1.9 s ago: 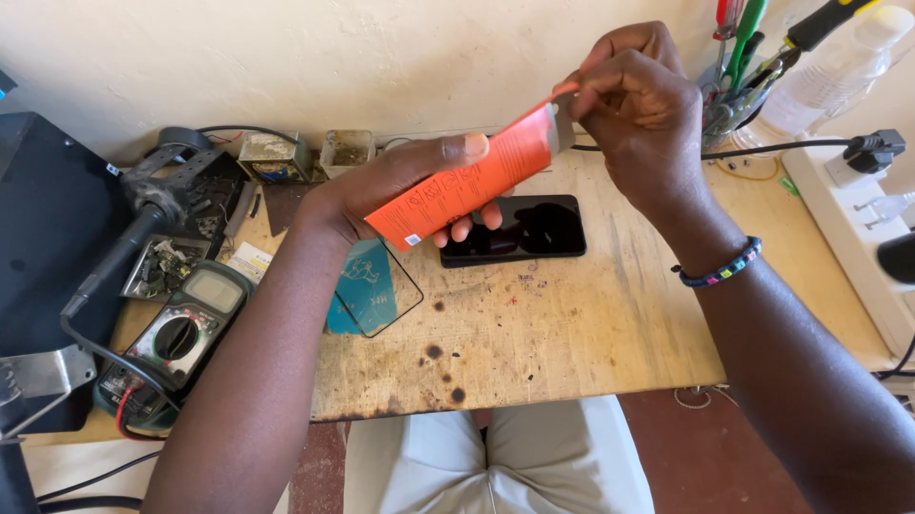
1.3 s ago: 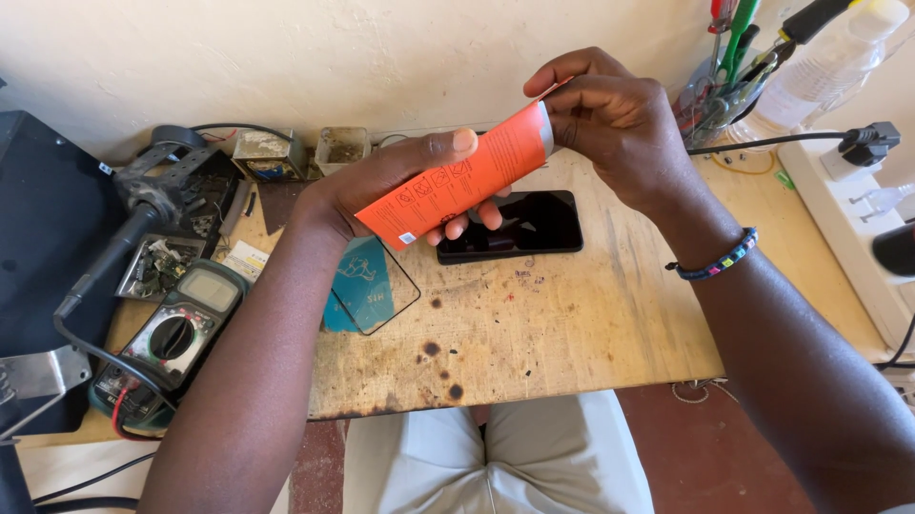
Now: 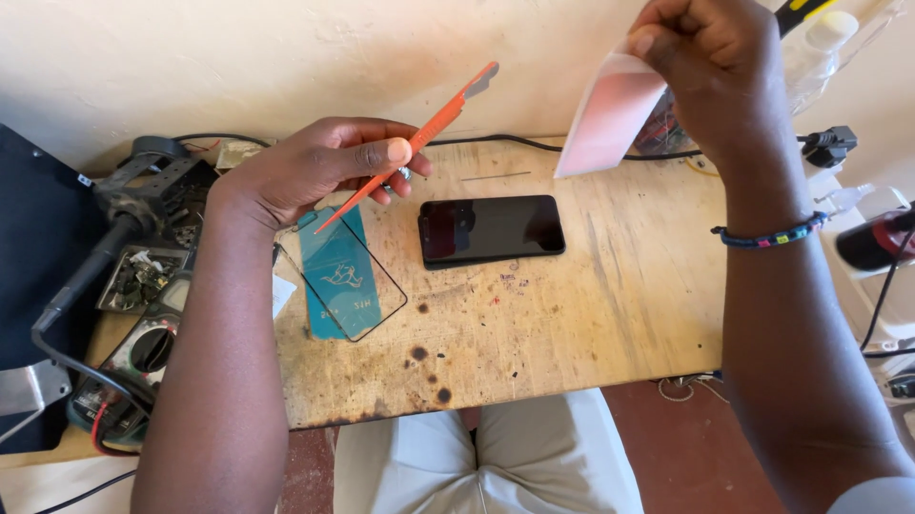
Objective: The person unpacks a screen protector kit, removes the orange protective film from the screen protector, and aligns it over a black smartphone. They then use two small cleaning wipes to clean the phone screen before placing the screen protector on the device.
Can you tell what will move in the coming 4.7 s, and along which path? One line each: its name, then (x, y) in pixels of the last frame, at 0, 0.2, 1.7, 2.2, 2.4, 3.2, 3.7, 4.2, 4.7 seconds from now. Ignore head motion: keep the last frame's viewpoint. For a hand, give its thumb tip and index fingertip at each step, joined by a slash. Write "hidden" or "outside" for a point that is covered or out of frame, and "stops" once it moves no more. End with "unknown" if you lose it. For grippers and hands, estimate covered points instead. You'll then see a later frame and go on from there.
orange cardboard package: (415, 146) (407, 137) (412, 118) (446, 165) (454, 171) (534, 77) (469, 212) (398, 166) (264, 152)
translucent white sleeve: (612, 111) (569, 98) (499, 89) stops
orange-backed screen protector: (610, 117) (569, 104) (499, 95) stops
left hand: (403, 152)/(433, 161) (397, 142)/(425, 150) (384, 135)/(446, 144) (427, 162)/(478, 189) (437, 176)/(482, 196) (423, 118)/(473, 124) (456, 183)/(468, 44) (395, 164)/(407, 157) (262, 131)/(224, 88)
right hand: (642, 36)/(640, 52) (607, 12)/(609, 36) (541, 90)/(581, 43) (562, 109)/(562, 101) (524, 133)/(522, 124) (575, 117)/(512, 113) (520, 152)/(508, 167) (541, 103)/(532, 109) (528, 119)/(511, 106)

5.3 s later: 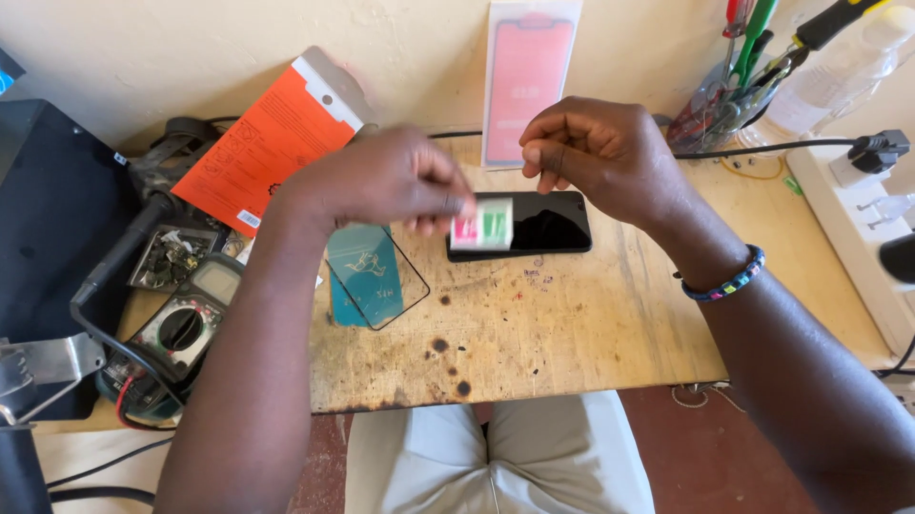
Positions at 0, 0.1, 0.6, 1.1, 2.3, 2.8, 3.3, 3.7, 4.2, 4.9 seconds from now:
translucent white sleeve: (528, 86) (528, 86) (528, 86) (528, 86) (526, 89) (490, 102) (491, 112) (501, 122) stops
orange-backed screen protector: (528, 91) (528, 91) (528, 91) (528, 91) (526, 96) (490, 106) (491, 113) (501, 124) stops
pink and green wipe packets: (482, 224) (488, 270) (490, 297) stops
left hand: (467, 211)/(469, 221) (476, 253)/(479, 261) (445, 172)/(456, 169) (452, 177)/(461, 180) (464, 160)/(469, 142) (539, 178)/(441, 67) (473, 169)/(466, 61) (465, 182)/(480, 64) (462, 181)/(484, 70) (458, 181)/(483, 74)
right hand: (530, 147)/(526, 156) (546, 131)/(544, 141) (522, 165)/(516, 158) (492, 188)/(507, 189) (554, 125)/(560, 97) (510, 140)/(509, 128) (576, 87)/(567, 74) (580, 94)/(567, 87) (577, 108)/(573, 94) (570, 106)/(568, 90)

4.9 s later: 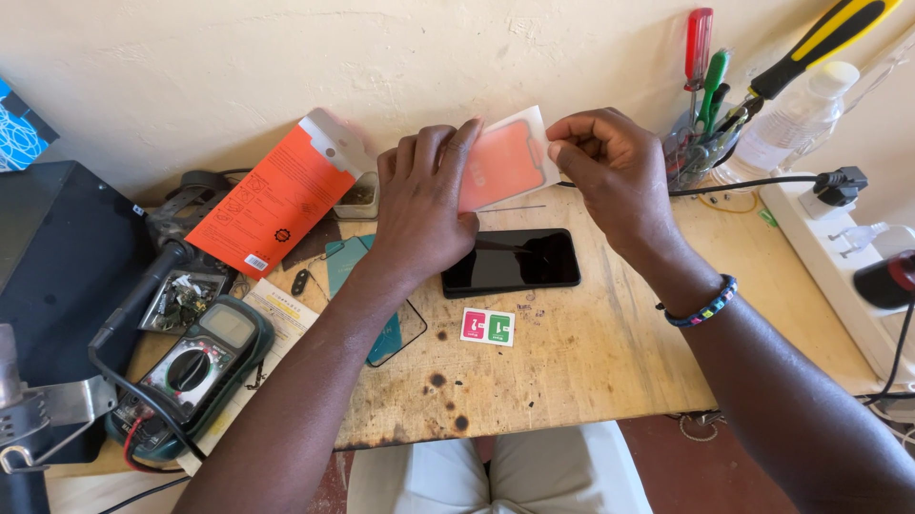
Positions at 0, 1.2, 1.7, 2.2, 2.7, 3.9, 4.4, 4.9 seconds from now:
translucent white sleeve: (486, 170) (483, 174) (491, 167) (564, 151) (498, 147) (497, 245) (508, 161) (498, 202)
orange-backed screen protector: (486, 171) (483, 175) (609, 103) (679, 73) hidden (604, 216) (613, 214) (574, 226)
left hand: (454, 217)/(475, 122) (459, 215)/(482, 123) (492, 226)/(466, 126) (490, 170)/(474, 119) (469, 163)/(469, 155) (499, 236)/(484, 193) (484, 146)/(493, 117) (516, 227)/(525, 208)
right hand: (555, 149)/(551, 135) (544, 157)/(545, 148) (688, 68)/(688, 65) (793, 34)/(776, 30) unknown

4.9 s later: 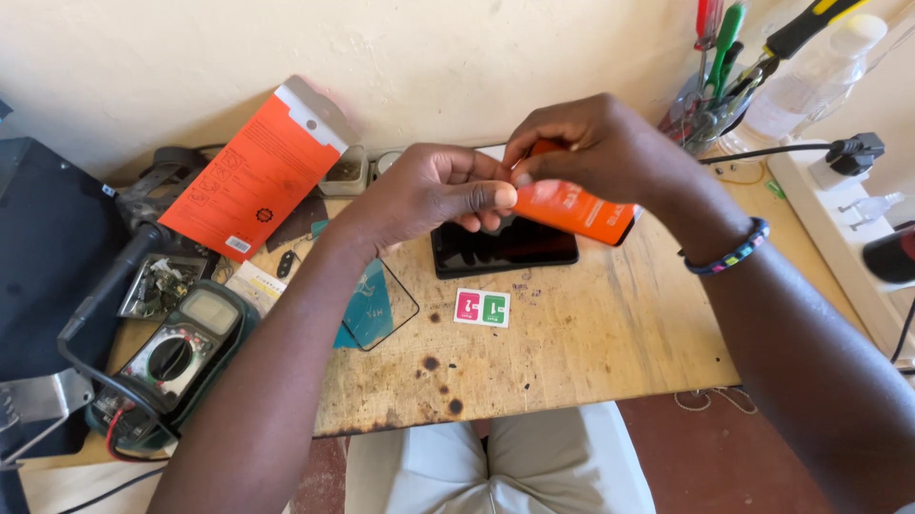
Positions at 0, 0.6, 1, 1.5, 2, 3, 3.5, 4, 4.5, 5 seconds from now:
orange-backed screen protector: (569, 200) (524, 151) (507, 221) (501, 234) stops
left hand: (508, 201)/(518, 180) (464, 160)/(467, 165) (431, 154)/(429, 176) (440, 201)/(440, 206) (461, 281)/(474, 199) (462, 284)/(472, 212) (463, 262)/(468, 198) (417, 236)/(440, 204) (425, 255)/(442, 212) (412, 234)/(431, 207)
right hand: (513, 172)/(503, 163) (527, 206)/(518, 134) (524, 265)/(499, 211) (517, 280)/(493, 220) (564, 197)/(555, 178) (591, 202)/(575, 213) (595, 193)/(565, 196) (562, 262)/(530, 201) (568, 259)/(540, 209) (568, 259)/(541, 209)

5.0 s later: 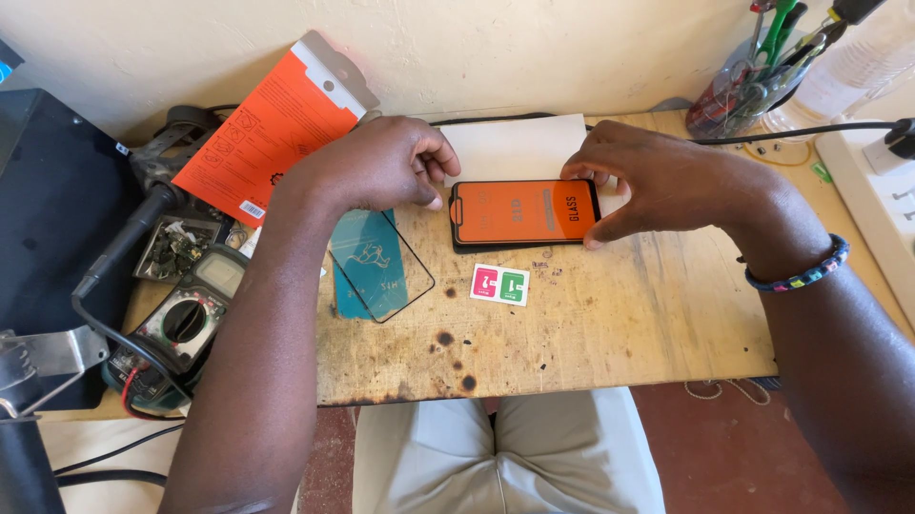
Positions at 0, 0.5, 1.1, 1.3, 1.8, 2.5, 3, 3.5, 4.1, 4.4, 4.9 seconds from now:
left hand: (433, 207)/(454, 179) (443, 218)/(456, 186) (440, 182)/(455, 187) (442, 181)/(455, 189) (461, 203)/(465, 189) (463, 204)/(466, 191) (463, 203)/(466, 192) (463, 203)/(467, 190) (464, 202)/(469, 191) (463, 201)/(469, 188) (455, 187)/(465, 182)
right hand: (595, 239)/(569, 186) (597, 238)/(569, 187) (594, 240)/(568, 186) (594, 239)/(568, 188) (592, 237)/(564, 183) (639, 112)/(623, 121) (632, 121)/(616, 128) (618, 141)/(598, 139) (568, 247)/(543, 184) (570, 242)/(545, 184) (573, 240)/(544, 181)

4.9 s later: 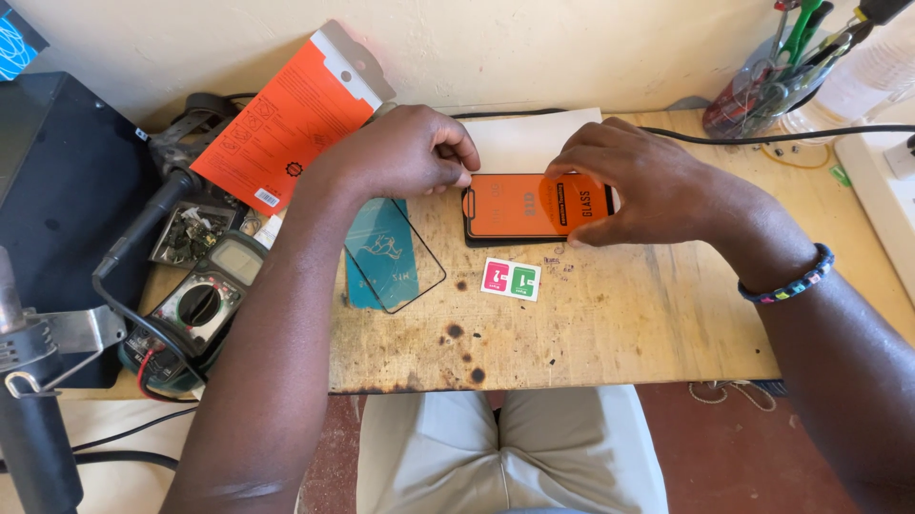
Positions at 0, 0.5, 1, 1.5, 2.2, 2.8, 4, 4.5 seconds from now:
orange-backed screen protector: (538, 206) (551, 157) (549, 161) (547, 201) (537, 202) (543, 206) stops
clear black-rimmed screen protector: (389, 251) (389, 251) (387, 249) (399, 241) (419, 234) (416, 223) (392, 220) (529, 125)
left hand: (463, 181)/(474, 177) (356, 174)/(370, 194) (381, 230)/(356, 192) (376, 214)/(346, 175) (413, 261)/(432, 199) (385, 229)/(375, 213) (409, 111)/(393, 133) (452, 103)/(454, 124)
right hand: (580, 237)/(553, 177) (588, 205)/(577, 142) (581, 209)/(573, 146) (583, 236)/(560, 185) (518, 237)/(520, 189) (425, 259)/(433, 197) (386, 263)/(393, 189) (559, 134)/(550, 129)

